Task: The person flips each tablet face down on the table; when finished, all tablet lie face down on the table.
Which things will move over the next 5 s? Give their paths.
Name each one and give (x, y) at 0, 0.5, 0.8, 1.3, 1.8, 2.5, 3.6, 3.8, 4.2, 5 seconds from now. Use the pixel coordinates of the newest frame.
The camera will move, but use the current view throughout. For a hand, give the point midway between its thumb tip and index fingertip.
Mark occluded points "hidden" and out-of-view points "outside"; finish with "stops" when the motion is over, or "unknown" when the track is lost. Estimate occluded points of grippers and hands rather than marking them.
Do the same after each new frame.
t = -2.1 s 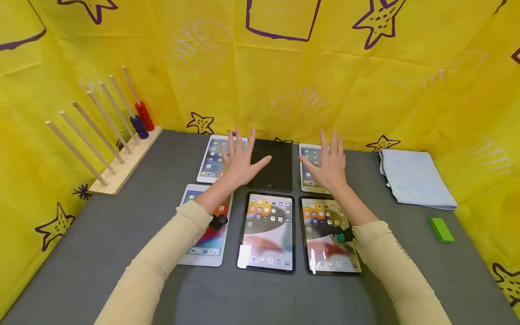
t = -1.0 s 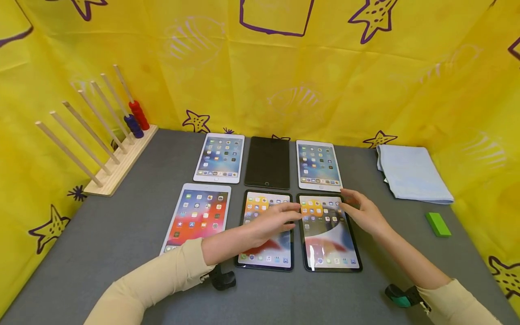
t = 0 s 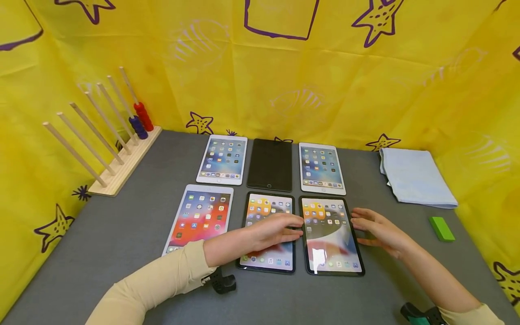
black-bezel tablet with champagne back: (331, 236) (334, 236) (339, 234) (340, 233) (335, 228) (322, 228) (331, 223) (330, 223) (326, 222) (320, 223)
left hand: (301, 224) (303, 225) (307, 227) (318, 240) (355, 267) (345, 270) (345, 265) (343, 264) (334, 262) (321, 258)
right hand: (352, 217) (351, 217) (355, 208) (354, 200) (345, 189) (334, 191) (334, 181) (332, 182) (324, 182) (315, 183)

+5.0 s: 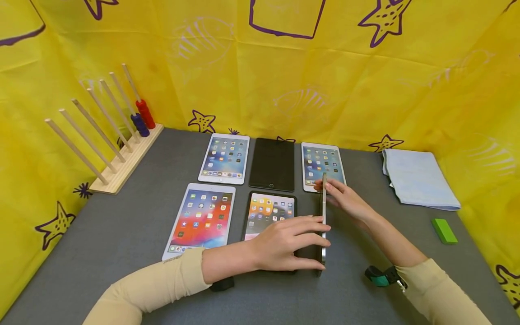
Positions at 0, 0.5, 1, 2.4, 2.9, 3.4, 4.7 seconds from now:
black-bezel tablet with champagne back: (323, 224) (320, 225) (326, 229) (336, 239) stops
left hand: (324, 260) (318, 255) (314, 259) (312, 270) (313, 271) (313, 270) (313, 257)
right hand: (318, 184) (316, 184) (314, 192) (318, 204) (318, 204) (318, 205) (309, 202)

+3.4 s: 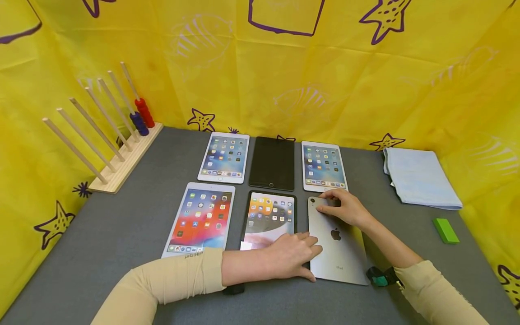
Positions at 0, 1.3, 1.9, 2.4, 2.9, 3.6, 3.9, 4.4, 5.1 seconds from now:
left hand: (313, 270) (313, 258) (242, 209) (236, 215) (237, 215) (237, 215) (235, 213) (234, 209) (247, 204)
right hand: (318, 204) (309, 201) (301, 209) (297, 216) (296, 217) (295, 218) (291, 219) (283, 219) (274, 220)

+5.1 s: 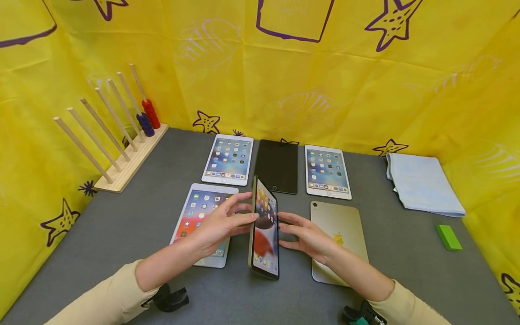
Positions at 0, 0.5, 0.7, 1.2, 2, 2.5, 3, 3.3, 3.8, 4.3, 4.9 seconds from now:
black-bezel tablet with silver back: (265, 227) (273, 226) (275, 226) (281, 226) (283, 226) (283, 226) (286, 226) (287, 227) (290, 229) (283, 233) (278, 236)
left hand: (251, 205) (269, 204) (272, 204) (278, 208) (280, 218) (292, 261) (296, 261) (298, 262) (303, 261) (299, 270) (292, 273)
right hand: (277, 222) (278, 220) (280, 208) (276, 178) (274, 180) (274, 180) (279, 180) (281, 180) (289, 181) (298, 195) (295, 204)

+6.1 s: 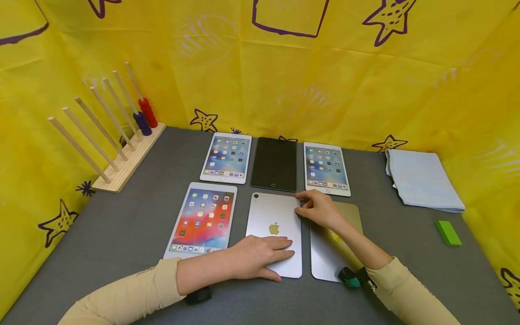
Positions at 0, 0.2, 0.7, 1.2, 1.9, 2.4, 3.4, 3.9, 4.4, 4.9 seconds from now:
white-bezel tablet with gold back: (202, 221) (202, 221) (202, 221) (202, 221) (202, 221) (201, 222) (200, 220) (200, 218) (209, 215) (215, 215)
left hand: (286, 270) (286, 270) (283, 267) (253, 236) (183, 197) (177, 200) (177, 196) (180, 188) (197, 186) (208, 188)
right hand: (294, 205) (294, 205) (292, 201) (269, 203) (240, 218) (232, 219) (231, 218) (227, 218) (227, 219) (225, 201)

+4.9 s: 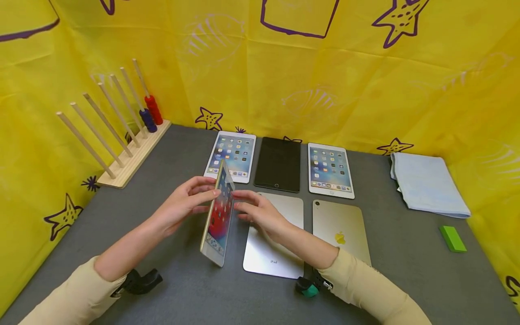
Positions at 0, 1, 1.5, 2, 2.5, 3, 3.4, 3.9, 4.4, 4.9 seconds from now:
white-bezel tablet with gold back: (219, 214) (223, 213) (226, 213) (230, 213) (234, 216) (227, 217) (218, 219) (216, 221) stops
left hand: (212, 186) (218, 188) (224, 220) (229, 248) (239, 250) (240, 254) (236, 255) (234, 257) stops
right hand: (229, 201) (224, 171) (227, 172) (232, 173) (241, 176) (244, 185) (242, 188) (239, 195) stops

